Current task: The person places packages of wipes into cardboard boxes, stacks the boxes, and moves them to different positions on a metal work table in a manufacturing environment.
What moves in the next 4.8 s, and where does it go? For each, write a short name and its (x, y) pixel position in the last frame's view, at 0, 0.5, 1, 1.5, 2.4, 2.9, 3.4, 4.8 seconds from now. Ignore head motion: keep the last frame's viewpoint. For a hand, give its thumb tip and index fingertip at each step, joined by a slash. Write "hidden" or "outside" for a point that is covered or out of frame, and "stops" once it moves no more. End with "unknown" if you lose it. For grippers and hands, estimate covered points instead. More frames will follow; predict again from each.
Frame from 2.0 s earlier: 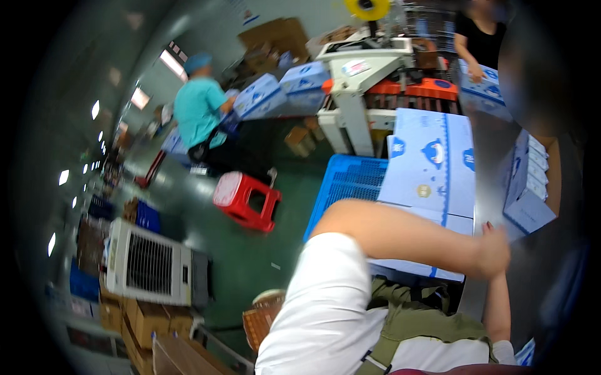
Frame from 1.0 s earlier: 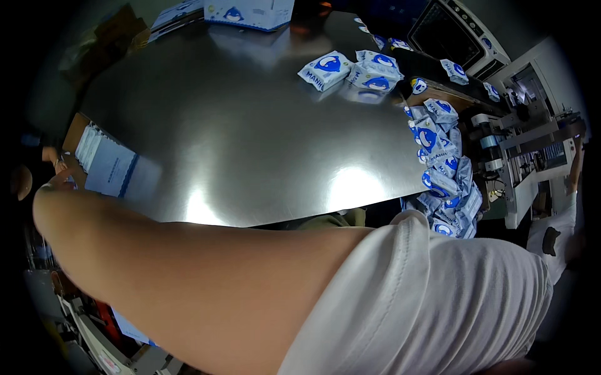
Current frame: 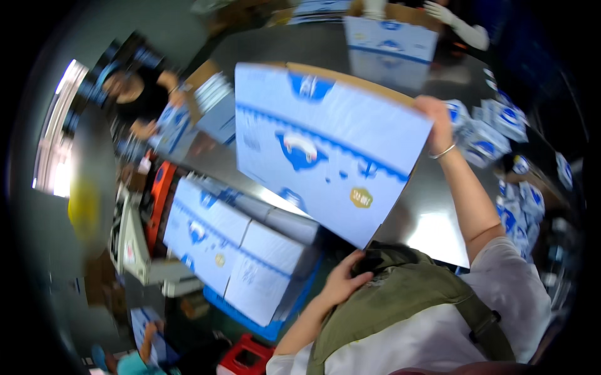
blue printed cardboard box: (324, 150) (390, 176) (415, 182) (408, 146) (328, 170) (345, 165) (362, 165) (356, 149)
blue and white wipes pack: hidden hidden hidden hidden (493, 139) (470, 193) (426, 142) (332, 193)
left hand: (371, 276)/(363, 255) (337, 211)/(350, 178) (412, 191)/(418, 165) (405, 198)/(405, 170) (294, 192)/(286, 190) (302, 187)/(292, 185) (319, 182)/(312, 183) (427, 159)/(419, 128)
right hand: (415, 110)/(410, 115) (420, 208)/(421, 206) (422, 213)/(429, 180) (437, 189)/(433, 174) (467, 149)/(468, 123) (460, 214)/(471, 180) (447, 181)/(426, 126) (508, 123)/(514, 99)

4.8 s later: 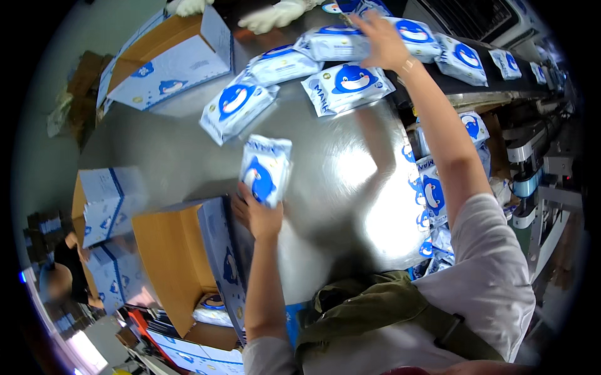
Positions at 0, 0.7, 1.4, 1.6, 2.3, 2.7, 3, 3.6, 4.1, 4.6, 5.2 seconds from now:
blue printed cardboard box: (191, 272) (191, 272) (191, 272) (191, 272) (191, 272) (191, 272) (191, 272) (191, 272) (191, 272) (197, 275) (177, 253)
blue and white wipes pack: (265, 171) (276, 280) (291, 285) (292, 282) (296, 291) (304, 306) (304, 306) (268, 315) (191, 328) (181, 322) (181, 322)
blue and white wipes pack: (338, 44) (344, 256) (321, 271) (321, 271) (321, 271) (321, 271) (321, 271) (306, 272) (184, 286) (196, 282) (196, 282)
blue and white wipes pack: (347, 87) (347, 87) (303, 148) (302, 199) (329, 225) (332, 223) (343, 245) (347, 233) (180, 249) (193, 268) (193, 268)
blue and white wipes pack: hidden hidden (351, 139) (351, 139) (325, 124) (359, 206) (367, 226) (373, 220) (179, 194) (215, 190) (215, 190)
left hand: (277, 202)/(239, 185) (294, 276)/(258, 265) (310, 287)/(296, 280) (313, 288)/(299, 281) (318, 290)/(283, 283) (308, 213)/(297, 206) (312, 214)/(302, 202) (293, 289)/(282, 273) (217, 298)/(202, 288) (235, 319)/(232, 306) (228, 372)/outside
right hand: (365, 59)/(352, 19) (347, 234)/(344, 205) (321, 161)/(295, 151) (319, 199)/(314, 187) (341, 120)/(312, 102) (361, 205)/(356, 176) (368, 224)/(363, 198) (381, 201)/(367, 197) (184, 204)/(172, 182) (229, 164)/(247, 163) (223, 218)/(227, 209)

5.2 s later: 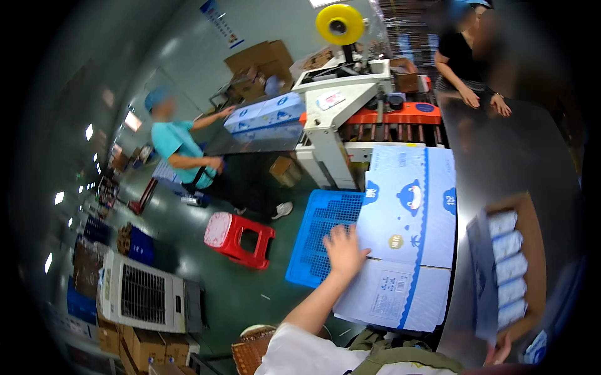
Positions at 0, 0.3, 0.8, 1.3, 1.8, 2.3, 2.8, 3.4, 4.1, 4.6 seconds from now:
blue printed cardboard box: (507, 272) (481, 105) (481, 105) (481, 105) (481, 105) (481, 105) (481, 105) (481, 105) hidden hidden
blue printed cardboard box: (399, 234) (404, 233) (449, 213) (517, 338) (508, 342) (485, 357) (498, 355) (496, 343) (500, 297) (506, 318)
left hand: (372, 252)/(359, 229) (364, 259)/(348, 249) (424, 316)/(418, 296) (497, 311)/(508, 261) (497, 336)/(504, 306) (457, 316)/(457, 310) outside (474, 307)/(471, 301) (481, 288)/(480, 276) (488, 295)/(487, 285)
right hand: (508, 335)/(505, 332) (478, 248)/(484, 243) (514, 274)/(503, 263) outside unknown

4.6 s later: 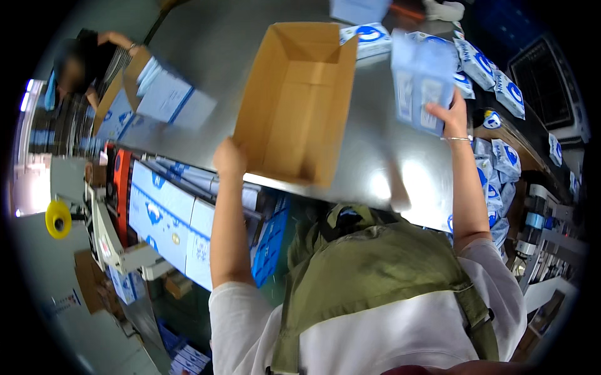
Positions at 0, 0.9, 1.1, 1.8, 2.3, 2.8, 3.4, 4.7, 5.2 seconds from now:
blue printed cardboard box: (296, 105) (252, 100) (252, 100) (252, 100) (252, 100) (252, 100) (252, 100) (239, 111) (253, 123)
blue and white wipes pack: (423, 82) (244, 147) (225, 157) stops
blue and white wipes pack: (508, 94) (508, 94) (487, 63) (386, 133) (386, 143) (386, 143) (370, 142) (216, 119) (216, 119)
blue and white wipes pack: (457, 76) (457, 76) (457, 76) (420, 137) (417, 137) (417, 137) (394, 139) (252, 99) (252, 99)
blue and white wipes pack: (368, 39) (368, 39) (368, 39) (368, 39) (338, 35) (346, 119) (344, 147) (187, 137) (187, 137)
blue and white wipes pack: hidden (525, 100) (525, 100) (525, 100) (462, 80) (451, 136) (421, 135) (268, 65) (268, 65)
left hand: (244, 144)/(233, 145) (236, 109)/(223, 94) (327, 141)/(328, 123) (384, 131)/(371, 117) (330, 53)/(323, 25) (327, 137)/(329, 109) (328, 147)/(315, 130) (268, 174)/(255, 158) (193, 187)/(179, 169)
right hand: (425, 106)/(434, 80) (496, 99)/(502, 71) (489, 87)/(488, 60) (415, 143)/(420, 133) (462, 93)/(456, 64) (446, 129)/(449, 121) (421, 121)/(416, 122) (289, 43)/(292, 39) (372, 155)/(374, 142)

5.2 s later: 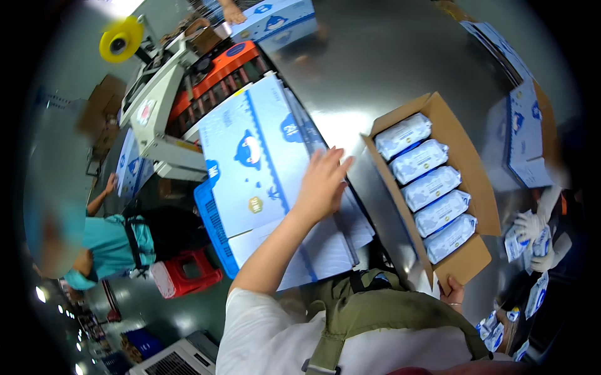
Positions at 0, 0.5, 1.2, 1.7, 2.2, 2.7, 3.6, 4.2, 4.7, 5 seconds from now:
blue printed cardboard box: (432, 192) (292, 14) (292, 14) (292, 14) (292, 14) (292, 14) hidden hidden hidden hidden
blue printed cardboard box: (268, 187) (271, 190) (441, 163) (451, 240) (450, 235) (473, 224) (450, 203) (452, 203) (462, 220) (435, 179)
blue and white wipes pack: hidden hidden hidden hidden hidden (536, 312) (536, 312) (485, 315) (429, 253) (408, 217)
left hand: (331, 184)/(341, 159) (253, 248)/(240, 243) (390, 311)/(394, 283) (385, 275)/(421, 229) (407, 200)/(378, 182) (450, 282)/(453, 276) (413, 211)/(426, 187) (419, 211)/(426, 191) (430, 204)/(426, 200) (394, 164)/(386, 159)
right hand: (450, 276)/(456, 266) (360, 181)/(361, 169) (522, 214)/(511, 204) (447, 278)/(448, 280) (457, 284)/(485, 258) (448, 274)/(452, 264) (486, 266)/(496, 257) (461, 309)/(483, 288) (438, 267)/(440, 240) (490, 292)/(510, 277)

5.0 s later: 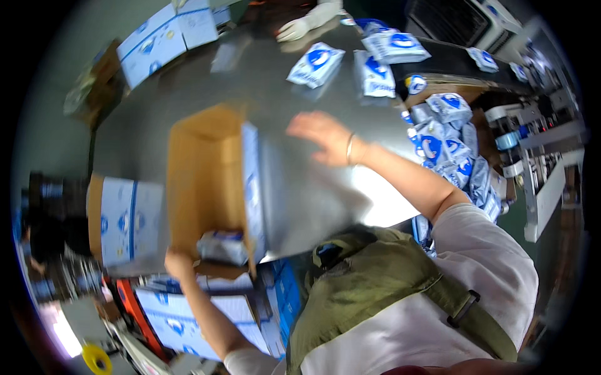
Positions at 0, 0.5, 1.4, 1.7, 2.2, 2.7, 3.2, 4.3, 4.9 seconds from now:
blue printed cardboard box: (214, 192) (207, 191) (207, 191) (207, 191) (207, 191) (207, 191) (207, 191) (154, 215) (118, 238)
blue and white wipes pack: (316, 65) (316, 65) (284, 199) (296, 234) (347, 208) (341, 207) (281, 198) (144, 237) (144, 237)
blue and white wipes pack: (375, 74) (375, 74) (383, 145) (356, 160) (340, 180) (339, 182) (304, 160) (149, 220) (149, 220)
blue and white wipes pack: (396, 47) (362, 45) (383, 151) (353, 144) (331, 151) (329, 157) (322, 116) (168, 186) (168, 186)
blue and white wipes pack: (482, 59) (482, 59) (482, 59) (482, 59) (482, 59) (321, 130) (339, 76) (173, 167) hidden
left hand: (177, 247)/(176, 248) (306, 89)/(291, 65) (294, 231)/(266, 209) (297, 265)/(279, 240) (323, 212)/(316, 195) (339, 210)/(343, 209) (307, 214)/(278, 203) (157, 272)/(151, 270) (233, 355)/(238, 358)
right hand: (320, 154)/(294, 130) (383, 64)/(370, 38) (401, 157)/(386, 147) (375, 159)/(350, 143) (335, 138)/(321, 113) (317, 125)/(306, 116) (356, 72)/(332, 65) (174, 144)/(177, 139) (222, 298)/(211, 280)

